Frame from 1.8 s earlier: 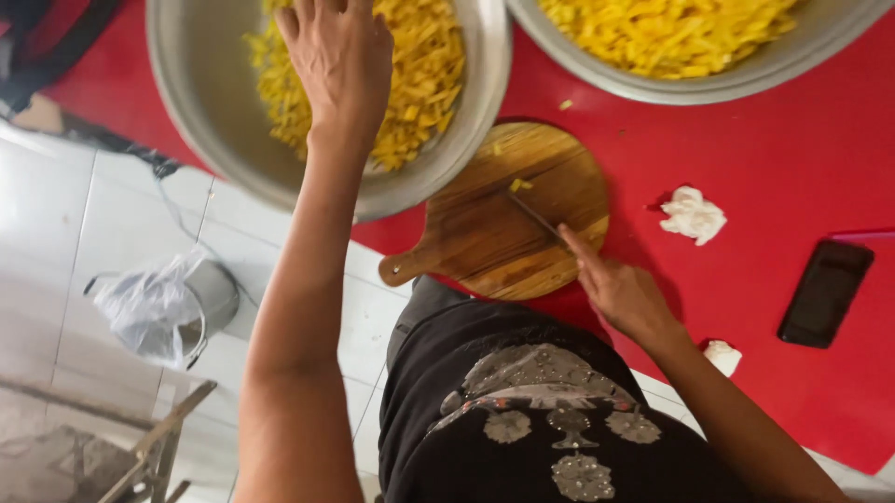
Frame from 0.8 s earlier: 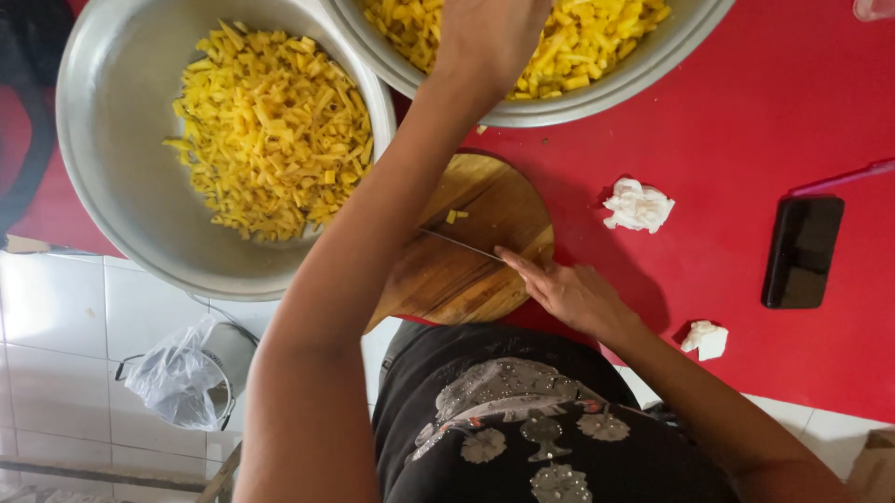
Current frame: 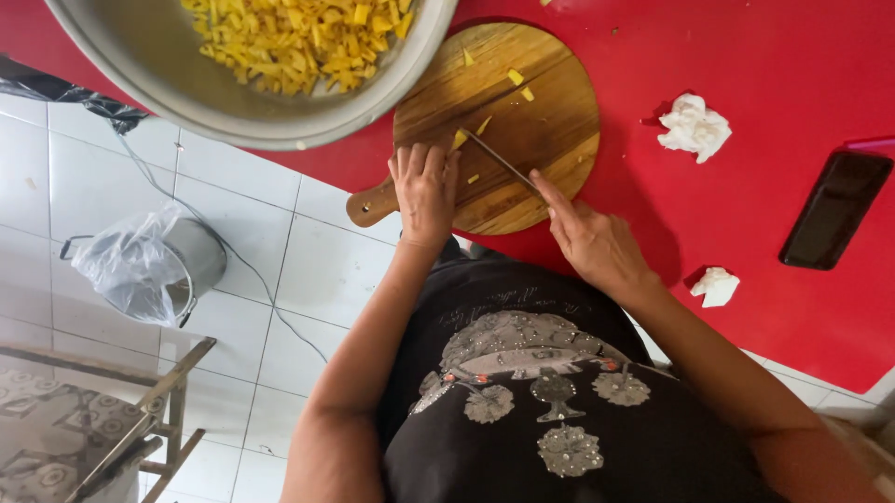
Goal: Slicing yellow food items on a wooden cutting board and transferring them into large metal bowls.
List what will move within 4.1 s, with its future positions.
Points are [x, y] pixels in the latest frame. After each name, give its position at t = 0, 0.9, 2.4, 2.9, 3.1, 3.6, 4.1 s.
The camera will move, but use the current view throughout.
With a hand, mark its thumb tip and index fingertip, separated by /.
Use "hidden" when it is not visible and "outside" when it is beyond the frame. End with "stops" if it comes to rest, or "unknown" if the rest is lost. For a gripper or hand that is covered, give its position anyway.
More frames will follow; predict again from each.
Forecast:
small kitchen knife: [513, 170] [485, 142] [543, 155] [538, 149] [537, 153] [493, 190] [524, 141]
left hand: [460, 150]/[448, 159] [454, 152]/[451, 154] [464, 139]/[461, 137] outside outside outside [483, 144]/[464, 147]
right hand: [552, 213]/[533, 177] [534, 192]/[505, 143] [575, 225]/[560, 172] [570, 199]/[560, 148] [566, 201]/[556, 153] [539, 231]/[515, 188] [570, 194]/[546, 152]

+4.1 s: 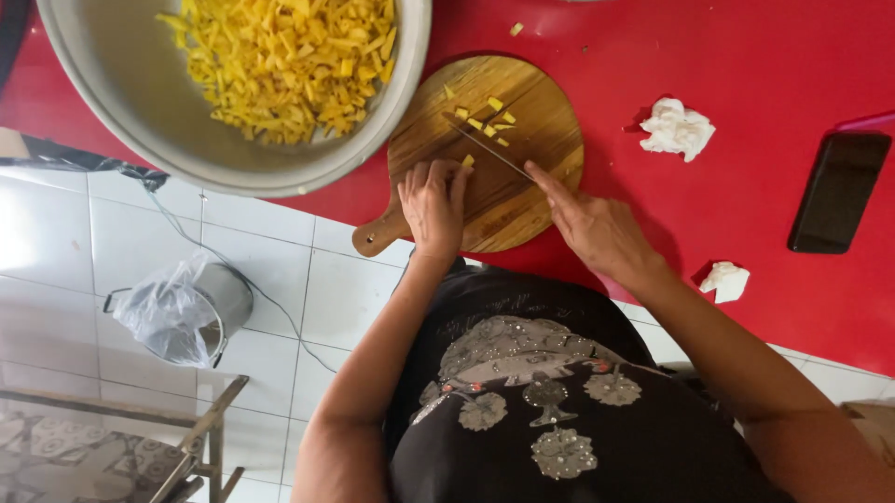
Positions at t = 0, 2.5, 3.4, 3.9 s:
small kitchen knife: [506, 161] [531, 153] [510, 186] [516, 181]
left hand: [470, 168]/[453, 172] outside [467, 172]/[459, 168] [484, 166]/[464, 172]
right hand: [556, 206]/[528, 169] [572, 197]/[551, 162] [553, 221]/[529, 188] [554, 219]/[533, 184]

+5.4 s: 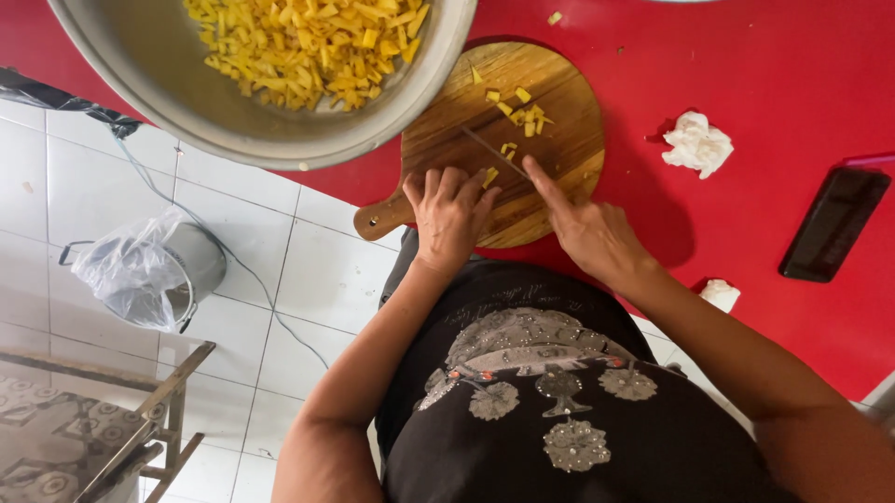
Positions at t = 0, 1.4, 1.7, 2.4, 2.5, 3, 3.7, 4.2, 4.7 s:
small kitchen knife: [510, 163] [529, 172] [532, 172] [533, 166] [530, 169] [530, 169] [550, 158] [531, 160] [518, 168]
yellow food strip: hidden hidden hidden hidden hidden hidden outside [475, 136] [476, 134]
right hand: [558, 210]/[526, 164] [562, 215]/[553, 170] [566, 214]/[557, 168] [567, 209]/[558, 162] [563, 212]/[555, 166] [560, 212]/[553, 168] [573, 201]/[565, 165] [570, 204]/[552, 164] [567, 216]/[537, 173]

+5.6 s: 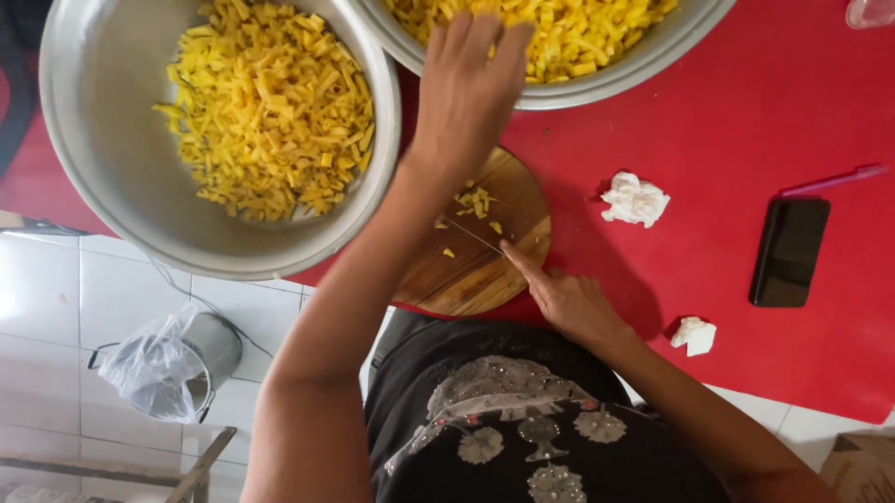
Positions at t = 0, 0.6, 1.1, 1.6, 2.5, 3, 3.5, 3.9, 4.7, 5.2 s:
small kitchen knife: [485, 242] [484, 251] [475, 236] [474, 247] [487, 258] [494, 238] [492, 241] [489, 244] [455, 266] [470, 278]
yellow food strip: hidden hidden hidden hidden hidden hidden hidden [449, 250] [436, 269] [437, 277]
left hand: [499, 61]/[513, 48] [551, 40]/[561, 48] [529, 60]/[522, 59] [441, 247]/[433, 252] [451, 194]/[454, 181] unknown
right hand: [532, 287]/[508, 247] [526, 290]/[506, 251] [516, 270]/[490, 237] [517, 278]/[493, 248] [527, 293]/[502, 253] [537, 275]/[516, 238] [531, 268]/[512, 242] [529, 274]/[512, 248] [507, 298]/[475, 264] [520, 313]/[488, 282]

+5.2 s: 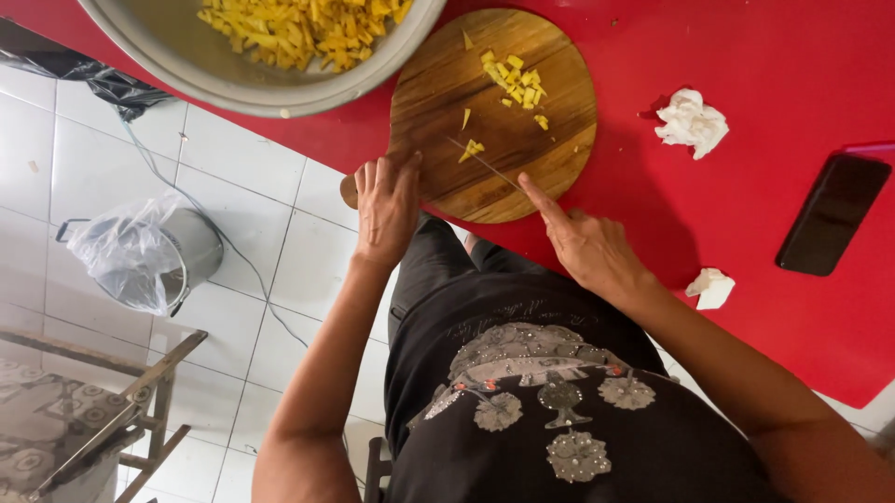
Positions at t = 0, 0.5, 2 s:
small kitchen knife: [502, 175] [514, 161] outside
round wooden cutting board: [489, 119] [489, 121] [222, 149]
left hand: [415, 172]/[413, 169] [369, 196]/[370, 167] [209, 354]/[161, 353]
right hand: [548, 222]/[520, 182] [557, 198]/[531, 160] outside

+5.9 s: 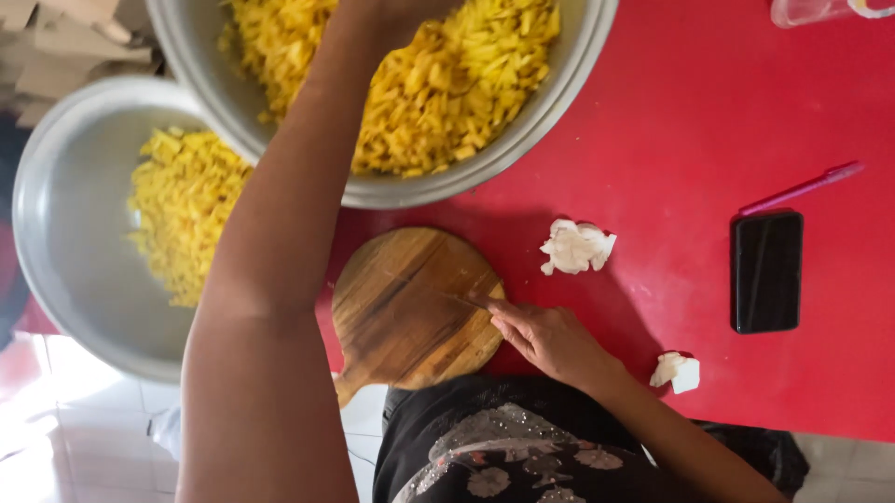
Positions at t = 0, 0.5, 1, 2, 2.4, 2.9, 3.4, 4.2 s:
small kitchen knife: [477, 305] [477, 299] [442, 329] [456, 296] [454, 283] [457, 290] [457, 299] [455, 297]
handful of yellow food strips: hidden [405, 286] [400, 317] stops
right hand: [498, 326]/[477, 307] [511, 339]/[501, 314] [480, 361]/[460, 333] [510, 332]/[481, 301] [504, 322]/[478, 287] [506, 324]/[477, 294] [513, 334]/[478, 302] [499, 337]/[474, 296]

